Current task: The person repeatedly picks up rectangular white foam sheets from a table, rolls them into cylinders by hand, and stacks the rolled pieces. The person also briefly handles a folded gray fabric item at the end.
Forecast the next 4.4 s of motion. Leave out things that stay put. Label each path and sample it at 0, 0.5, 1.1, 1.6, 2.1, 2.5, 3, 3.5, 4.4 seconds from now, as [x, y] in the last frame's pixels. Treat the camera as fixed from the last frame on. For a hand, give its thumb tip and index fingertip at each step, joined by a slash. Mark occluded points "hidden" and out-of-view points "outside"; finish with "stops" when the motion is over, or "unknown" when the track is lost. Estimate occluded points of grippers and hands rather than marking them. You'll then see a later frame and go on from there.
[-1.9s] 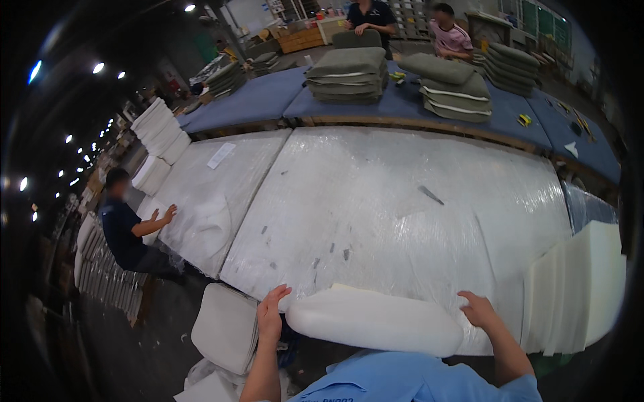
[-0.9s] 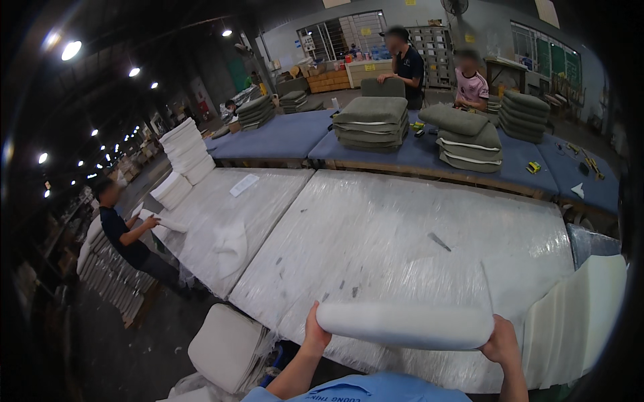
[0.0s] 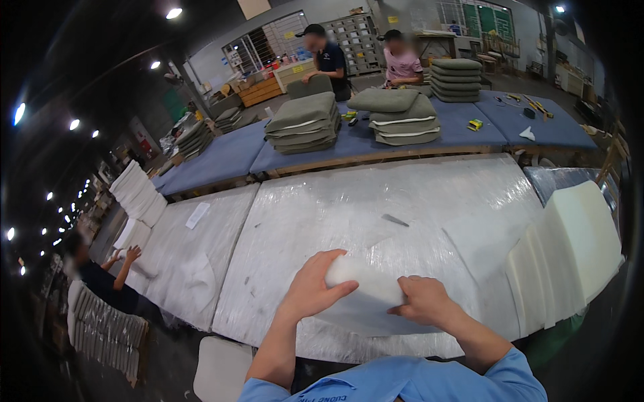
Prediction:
white batting-wrapped foam cushion: [360, 293] [345, 311] [346, 320] [342, 328] [349, 342] [342, 334] [347, 334] [341, 297] [412, 312]
left hand: [352, 284]/[342, 252] [327, 294]/[320, 291] [276, 293]/[279, 297] [265, 292]/[284, 302] [272, 312]/[282, 275] [263, 300]/[274, 297] [261, 316]/[273, 312] [264, 258]/[286, 251] [396, 329]/[400, 295]
right hand: [392, 311]/[405, 292] [376, 334]/[375, 301] [374, 369]/[358, 370] [382, 307]/[379, 314] [298, 330]/[314, 326] [338, 270]/[349, 282] [378, 341]/[384, 335] [396, 311]/[389, 283] [473, 325]/[474, 311]

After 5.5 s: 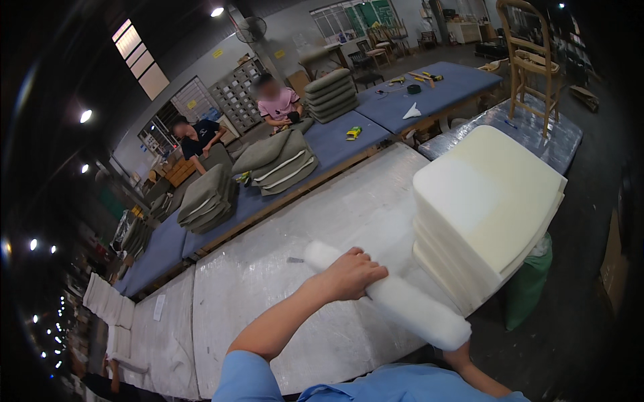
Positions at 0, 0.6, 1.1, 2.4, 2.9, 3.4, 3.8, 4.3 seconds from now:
white batting-wrapped foam cushion: [390, 294] [423, 270] [418, 272] stops
left hand: [364, 289]/[379, 277] [402, 253]/[420, 236] [404, 273]/[404, 237] [464, 356]/[451, 361] [488, 349]/[477, 356] [453, 401]/outside outside outside
right hand: [438, 336]/[443, 325] [440, 322]/[453, 304] [470, 338]/[482, 329] [516, 243]/[516, 241] [498, 242]/[496, 240] [454, 333]/[450, 333] [417, 388]/[415, 387] [355, 380]/[358, 379]

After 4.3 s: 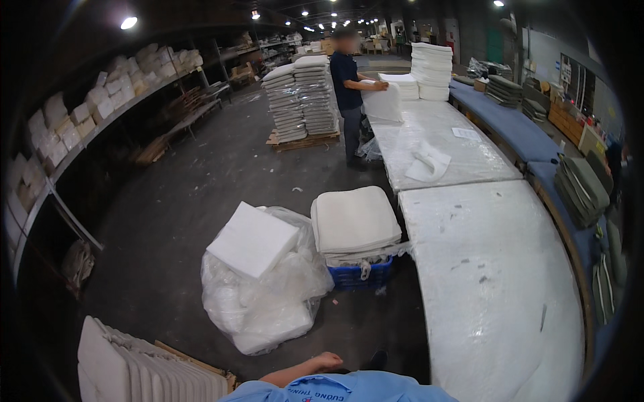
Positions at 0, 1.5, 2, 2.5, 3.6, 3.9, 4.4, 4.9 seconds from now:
gray fabric cushion cover: [355, 218] [355, 209] [360, 167] [413, 238] [409, 340] [435, 393] outside outside
left hand: [347, 360]/[344, 360] [325, 240]/[325, 244] [353, 170]/[356, 170] [414, 213]/[417, 214] [433, 324]/[432, 323] outside outside outside
right hand: [423, 373]/[421, 374] [420, 314]/[420, 320] [416, 281]/[417, 279] [423, 237]/[428, 234] [444, 379]/[445, 380] [443, 400]/[446, 390] outside [542, 397]/[543, 389]

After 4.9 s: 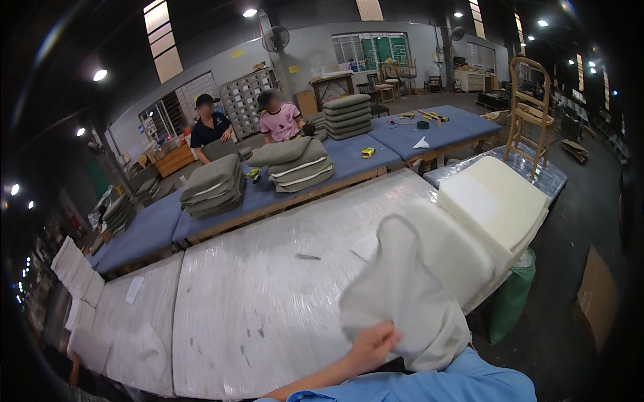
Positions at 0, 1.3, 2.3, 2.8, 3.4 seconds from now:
gray fabric cushion cover: [404, 299] [404, 316] [321, 340] [333, 317] [357, 325]
left hand: [402, 336]/[394, 343] [346, 304]/[355, 294] [293, 318]/[289, 302] [313, 327]/[294, 326] [329, 337]/[336, 334]
right hand: [382, 273]/[373, 274] [381, 294]/[376, 299] [339, 343]/[344, 346] [350, 293]/[351, 297] [384, 289]/[382, 287]

